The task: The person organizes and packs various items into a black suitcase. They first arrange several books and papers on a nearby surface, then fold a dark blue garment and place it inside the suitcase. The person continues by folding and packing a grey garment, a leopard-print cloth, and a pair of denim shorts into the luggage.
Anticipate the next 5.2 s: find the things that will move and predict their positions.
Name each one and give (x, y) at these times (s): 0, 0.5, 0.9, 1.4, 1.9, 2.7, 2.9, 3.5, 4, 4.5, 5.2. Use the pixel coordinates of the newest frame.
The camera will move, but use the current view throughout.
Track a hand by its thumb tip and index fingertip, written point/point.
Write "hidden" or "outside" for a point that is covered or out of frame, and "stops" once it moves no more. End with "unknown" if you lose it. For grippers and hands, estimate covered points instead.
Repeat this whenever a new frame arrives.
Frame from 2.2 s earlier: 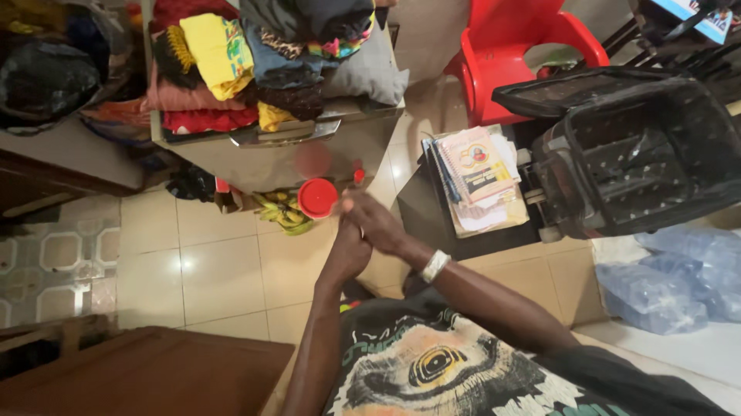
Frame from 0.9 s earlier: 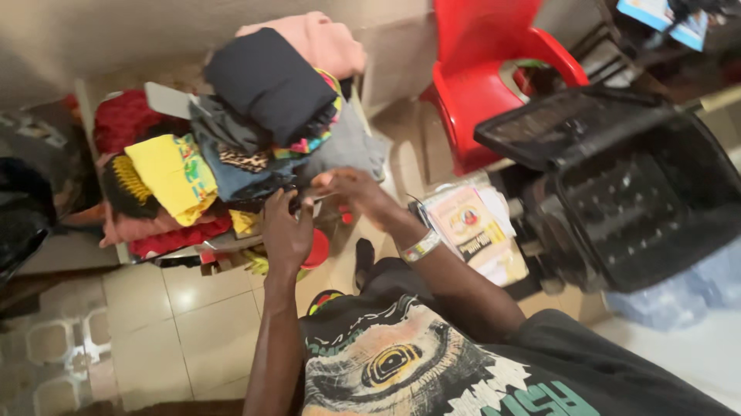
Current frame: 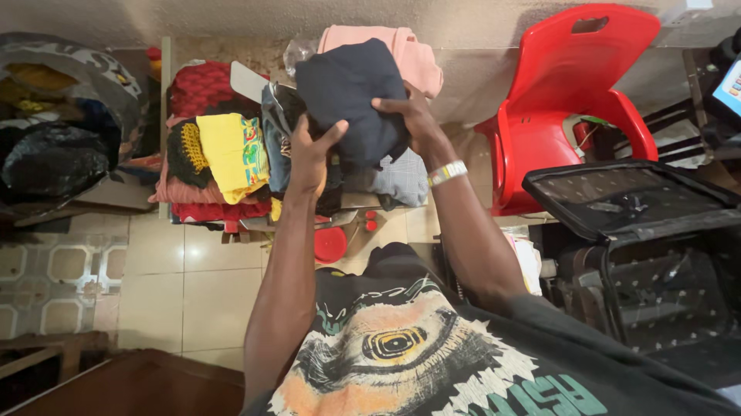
dark blue garment: (353, 102) (329, 247) (323, 318) outside outside outside outside outside outside outside outside
left hand: (342, 126)/(328, 103) (323, 252)/(310, 206) (314, 312)/(306, 273) (322, 408)/(331, 365) outside/(346, 386) outside outside outside outside outside outside
right hand: (376, 103)/(378, 85) (376, 242)/(365, 199) (365, 299)/(361, 256) (370, 387)/(367, 357) outside outside outside outside outside outside outside

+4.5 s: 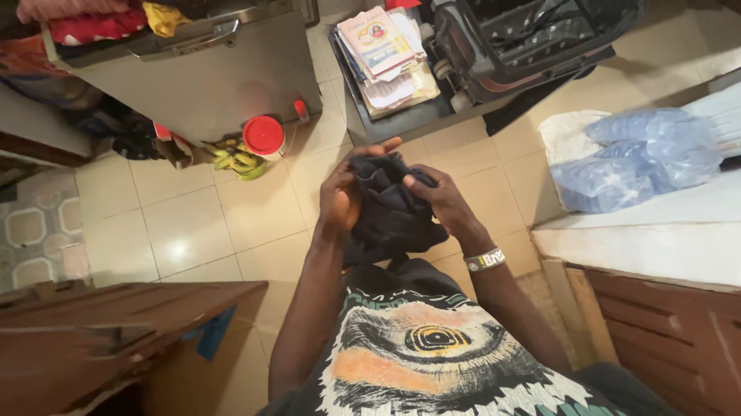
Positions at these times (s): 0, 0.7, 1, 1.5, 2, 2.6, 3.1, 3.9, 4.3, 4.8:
dark blue garment: (390, 208) (390, 186) (401, 174) (409, 172) (409, 181) (430, 188) (445, 197) (416, 213) (418, 193) (364, 190)
left hand: (356, 170)/(376, 151) (349, 186)/(359, 178) (366, 168)/(358, 161) (392, 171)/(398, 167) (364, 176)/(370, 170) (433, 207)/(410, 194) (431, 192)/(428, 178) (410, 170)/(406, 171) (403, 174)/(397, 170) (428, 167)/(424, 161)
right hand: (407, 182)/(401, 179) (423, 165)/(417, 166) (426, 162)/(428, 161) (411, 192)/(411, 178) (458, 154)/(477, 158) (447, 158)/(444, 150) (463, 153)/(463, 152) (429, 189)/(434, 178) (447, 162)/(451, 163) (409, 187)/(405, 174)

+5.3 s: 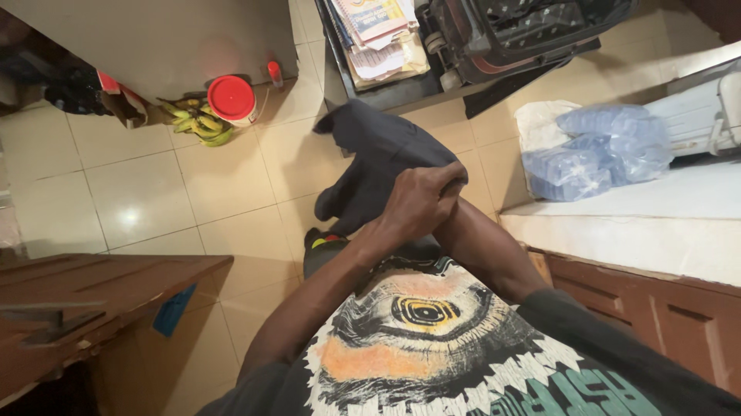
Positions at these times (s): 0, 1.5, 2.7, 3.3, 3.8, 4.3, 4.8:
dark blue garment: (376, 156) (349, 161) (394, 206) (392, 195) (381, 188) (342, 167) (331, 166)
left hand: (460, 183)/(462, 179) (408, 175)/(403, 176) (388, 164)/(373, 167) (371, 156)/(374, 154) (335, 148)/(336, 158) (258, 142)/(270, 140) (250, 149)/(265, 143)
right hand: (388, 160)/(379, 154) (367, 152)/(357, 148) (383, 186)/(376, 179) (373, 198)/(367, 186) (412, 206)/(403, 184) (486, 168)/(489, 158) (478, 168)/(485, 157)

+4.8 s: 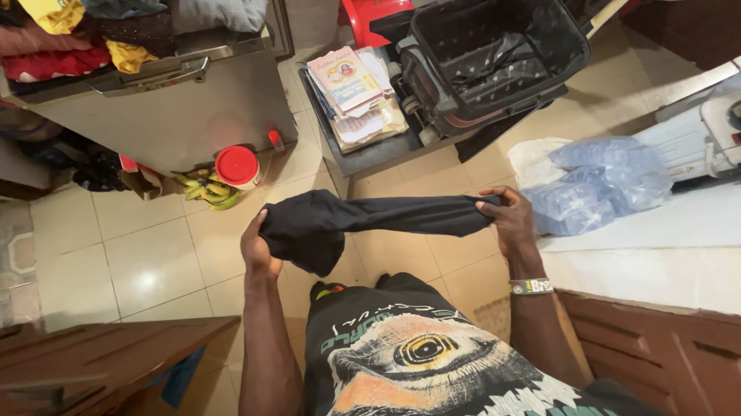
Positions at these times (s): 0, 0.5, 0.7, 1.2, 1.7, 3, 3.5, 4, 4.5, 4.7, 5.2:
dark blue garment: (338, 220) (350, 210) (342, 217) (354, 211) (367, 233) (355, 220) (351, 233) (387, 227) (401, 224) (405, 225) (386, 215)
left hand: (262, 212)/(276, 205) (305, 198)/(309, 193) (282, 201)/(287, 195) (308, 203)/(314, 201) (378, 222)/(377, 216) (295, 198)/(301, 200) (357, 222)/(355, 206) (331, 218)/(336, 211) (404, 211)/(406, 203) (430, 234)/(430, 221) (430, 239)/(421, 219)
right hand: (478, 206)/(483, 195) (462, 190)/(468, 180) (478, 190)/(480, 174) (459, 205)/(459, 184) (396, 226)/(398, 205) (526, 193)/(536, 186) (368, 221)/(362, 218) (420, 198)/(419, 195) (387, 232)/(381, 226) (387, 230)/(380, 224) (375, 223)/(366, 213)

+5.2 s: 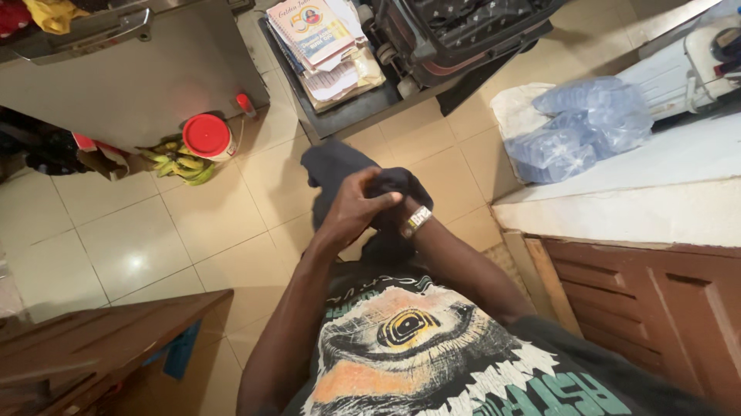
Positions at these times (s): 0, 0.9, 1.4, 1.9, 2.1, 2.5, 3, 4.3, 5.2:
dark blue garment: (353, 176) (365, 170) (345, 156) (356, 169) (360, 166) (358, 178) (364, 203) (311, 186) (324, 208)
left hand: (397, 199)/(390, 178) (397, 215)/(394, 194) (369, 179)/(365, 170) (387, 194)/(382, 181) (386, 194)/(382, 182) (397, 199)/(394, 188) (345, 161)/(343, 159) (224, 160)/(228, 154) (319, 200)/(295, 138)
right hand: (344, 186)/(334, 175) (338, 168)/(325, 148) (349, 174)/(336, 150) (316, 144)/(294, 115) (342, 165)/(329, 134) (348, 178)/(334, 160) (341, 193)/(328, 185) (440, 159)/(446, 153) (328, 184)/(334, 177)

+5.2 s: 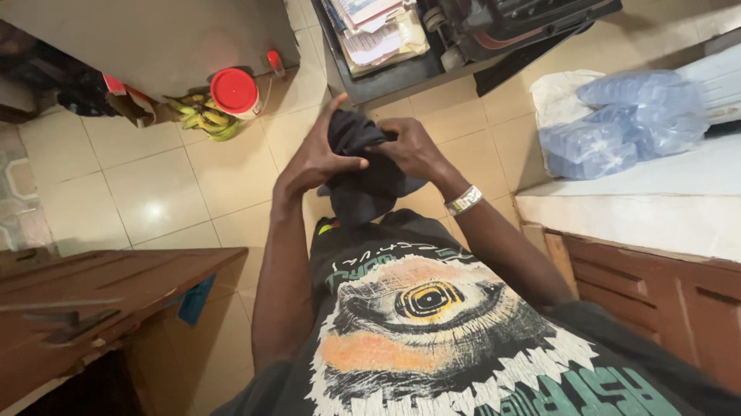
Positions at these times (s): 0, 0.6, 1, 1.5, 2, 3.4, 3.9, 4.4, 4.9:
dark blue garment: (364, 173) (381, 146) (378, 151) (389, 166) (389, 150) (378, 146) (414, 182) (427, 203) (423, 162)
left hand: (360, 164)/(341, 96) (336, 132)/(350, 128) (368, 121)/(382, 121) (426, 198)/(442, 165) (393, 143)/(385, 142) (434, 158)/(426, 161) (392, 128)/(379, 126) (307, 126)/(301, 133) (262, 121)/(261, 111)
right hand: (370, 148)/(376, 143) (431, 99)/(447, 113) (396, 157)/(389, 151) (376, 163)/(366, 154) (372, 147)/(362, 138) (338, 148)/(331, 140) (386, 189)/(381, 185) (514, 199)/(516, 196) (594, 177)/(607, 162)

